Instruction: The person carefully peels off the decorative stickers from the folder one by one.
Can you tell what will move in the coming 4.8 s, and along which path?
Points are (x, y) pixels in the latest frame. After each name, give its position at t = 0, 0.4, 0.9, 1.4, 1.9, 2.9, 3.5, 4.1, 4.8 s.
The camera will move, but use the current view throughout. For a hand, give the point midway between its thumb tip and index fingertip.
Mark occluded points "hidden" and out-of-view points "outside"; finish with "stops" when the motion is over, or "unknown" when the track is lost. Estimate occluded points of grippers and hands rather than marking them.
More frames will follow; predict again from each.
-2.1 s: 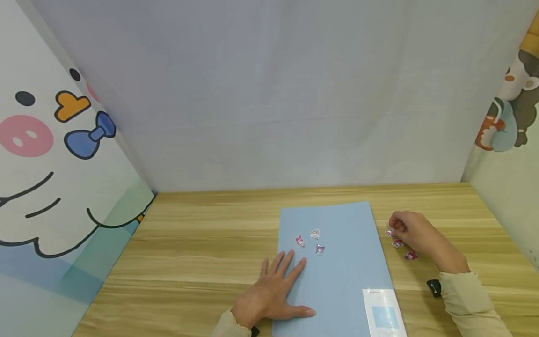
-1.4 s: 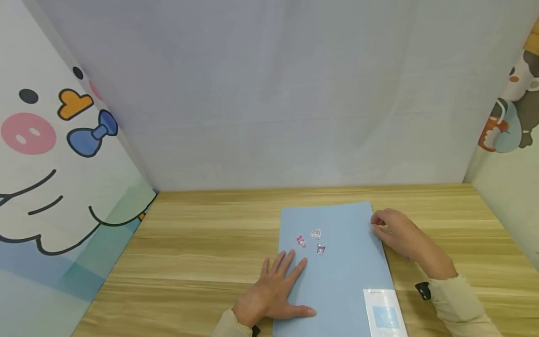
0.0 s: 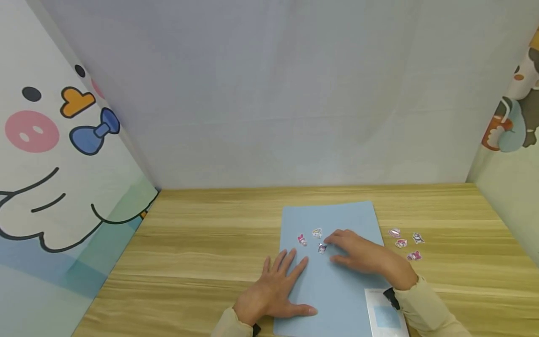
purple cartoon sticker: (323, 248) (323, 248) (323, 248) (322, 249) (322, 248) (327, 250) (347, 238) (374, 230) (395, 228)
right hand: (320, 246) (318, 250) (316, 251) (315, 250) (315, 245) (320, 242) (339, 233) (364, 224) (383, 221)

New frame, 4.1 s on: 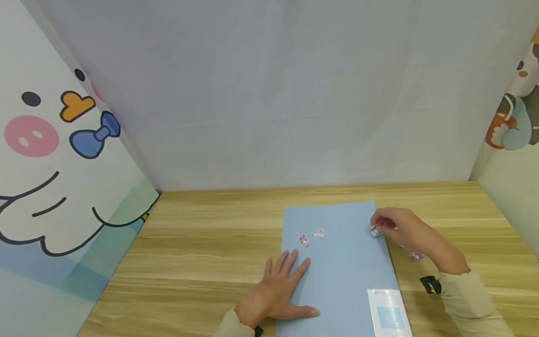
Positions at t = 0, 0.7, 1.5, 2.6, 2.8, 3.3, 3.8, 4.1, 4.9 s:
purple cartoon sticker: (376, 231) (396, 229) (408, 229) stops
right hand: (365, 225) (385, 221) (397, 223) (360, 218) (352, 225) (344, 234) (339, 239) stops

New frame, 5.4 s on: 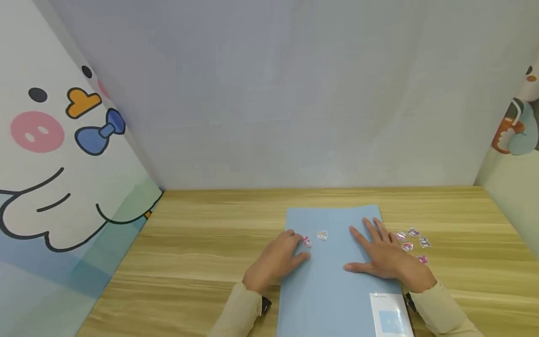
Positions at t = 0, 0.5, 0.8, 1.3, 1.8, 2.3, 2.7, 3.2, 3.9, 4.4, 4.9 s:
pink bunny sticker: (307, 242) (307, 242) (307, 241) (306, 242) (301, 245) (288, 245) (281, 249) (278, 249) hidden hidden hidden
left hand: (300, 244) (300, 238) (299, 236) (298, 235) (292, 238) (283, 239) (277, 240) (274, 242) (275, 242) (287, 240) (301, 238)

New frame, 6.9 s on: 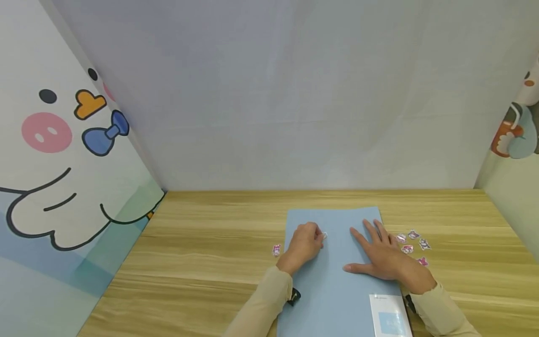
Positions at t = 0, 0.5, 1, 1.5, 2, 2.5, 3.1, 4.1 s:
white cartoon sticker: (324, 236) (324, 235) (321, 234) (319, 233) (307, 236) (290, 232) (274, 232) (272, 236)
left hand: (316, 233) (315, 230) (318, 231) (312, 231) (300, 229) (284, 226) (271, 227) (269, 232)

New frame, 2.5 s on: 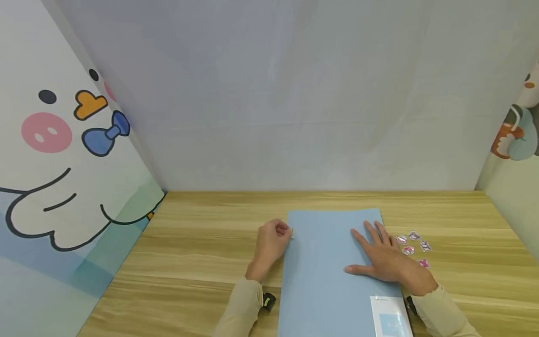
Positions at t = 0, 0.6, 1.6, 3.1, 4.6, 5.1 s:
light blue folder: (341, 276) (341, 276) (341, 276) (339, 276) (329, 253) (318, 247)
white cartoon sticker: (291, 233) (275, 233) (272, 237) stops
left hand: (285, 227) (271, 228) (270, 233) (298, 242) (315, 220) (309, 215)
right hand: (341, 244) (342, 244) (342, 244) (365, 229) (344, 211) (329, 231)

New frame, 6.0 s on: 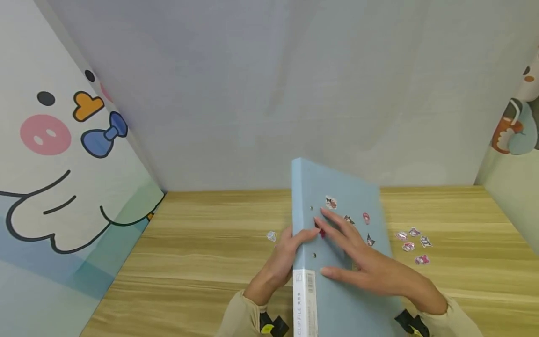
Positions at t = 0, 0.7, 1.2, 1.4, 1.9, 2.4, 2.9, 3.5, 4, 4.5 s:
light blue folder: (344, 257) (343, 245) (347, 251) (349, 255) (346, 262) stops
left hand: (313, 222) (293, 206) (297, 218) (296, 225) (302, 239) (307, 245) (310, 250) stops
right hand: (315, 239) (359, 204) (364, 214) (364, 218) (361, 227) (356, 229) (353, 234) stops

